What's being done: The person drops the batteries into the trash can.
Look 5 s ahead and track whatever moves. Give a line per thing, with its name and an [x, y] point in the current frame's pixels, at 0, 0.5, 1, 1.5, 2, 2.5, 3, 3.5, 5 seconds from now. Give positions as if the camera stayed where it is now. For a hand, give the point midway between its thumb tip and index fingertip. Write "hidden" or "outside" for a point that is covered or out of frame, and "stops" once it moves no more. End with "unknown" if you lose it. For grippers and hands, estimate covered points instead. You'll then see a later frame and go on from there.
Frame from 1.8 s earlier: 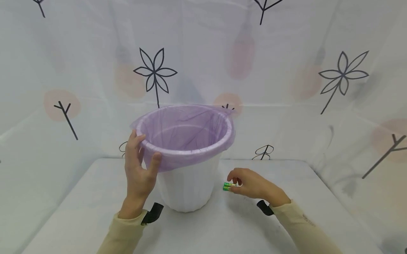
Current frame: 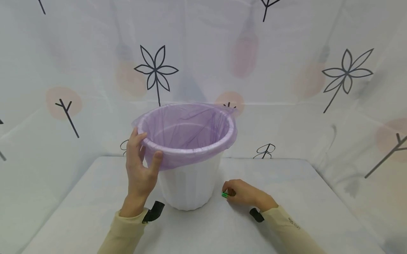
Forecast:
green and gold battery: [226, 195] [226, 197] [227, 196] [232, 190] [235, 184] [239, 173] [238, 151] [224, 134] [195, 129]
right hand: [232, 198] [231, 199] [232, 197] [237, 193] [240, 187] [246, 175] [243, 154] [230, 137] [202, 130]

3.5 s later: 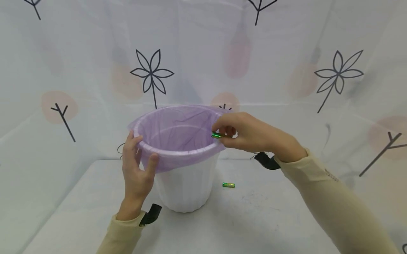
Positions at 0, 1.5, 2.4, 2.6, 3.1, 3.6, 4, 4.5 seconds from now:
green and gold battery: [218, 135] [191, 131] hidden hidden hidden hidden hidden hidden
right hand: [225, 138] [198, 132] [198, 130] [199, 129] [211, 124] [234, 129] [244, 143] [239, 162]

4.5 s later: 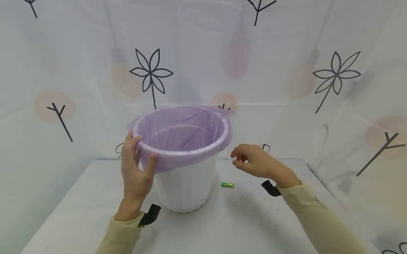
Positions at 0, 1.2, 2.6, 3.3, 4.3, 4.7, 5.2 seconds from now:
green and gold battery: [228, 185] [228, 185] [226, 187] [226, 187] [227, 189] [229, 190] [237, 180]
right hand: [239, 162] [231, 185] [231, 190] [231, 190] [232, 191] [234, 193] [244, 184]

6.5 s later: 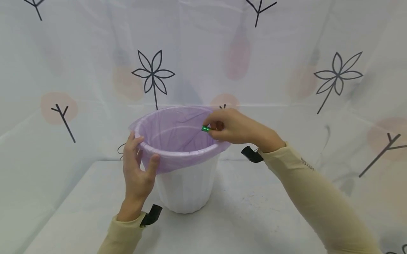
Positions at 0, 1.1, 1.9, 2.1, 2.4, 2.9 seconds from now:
green and gold battery: [207, 129] [193, 127] hidden hidden hidden hidden
right hand: [215, 132] [200, 130] [199, 131] [198, 130] [198, 129] [222, 123]

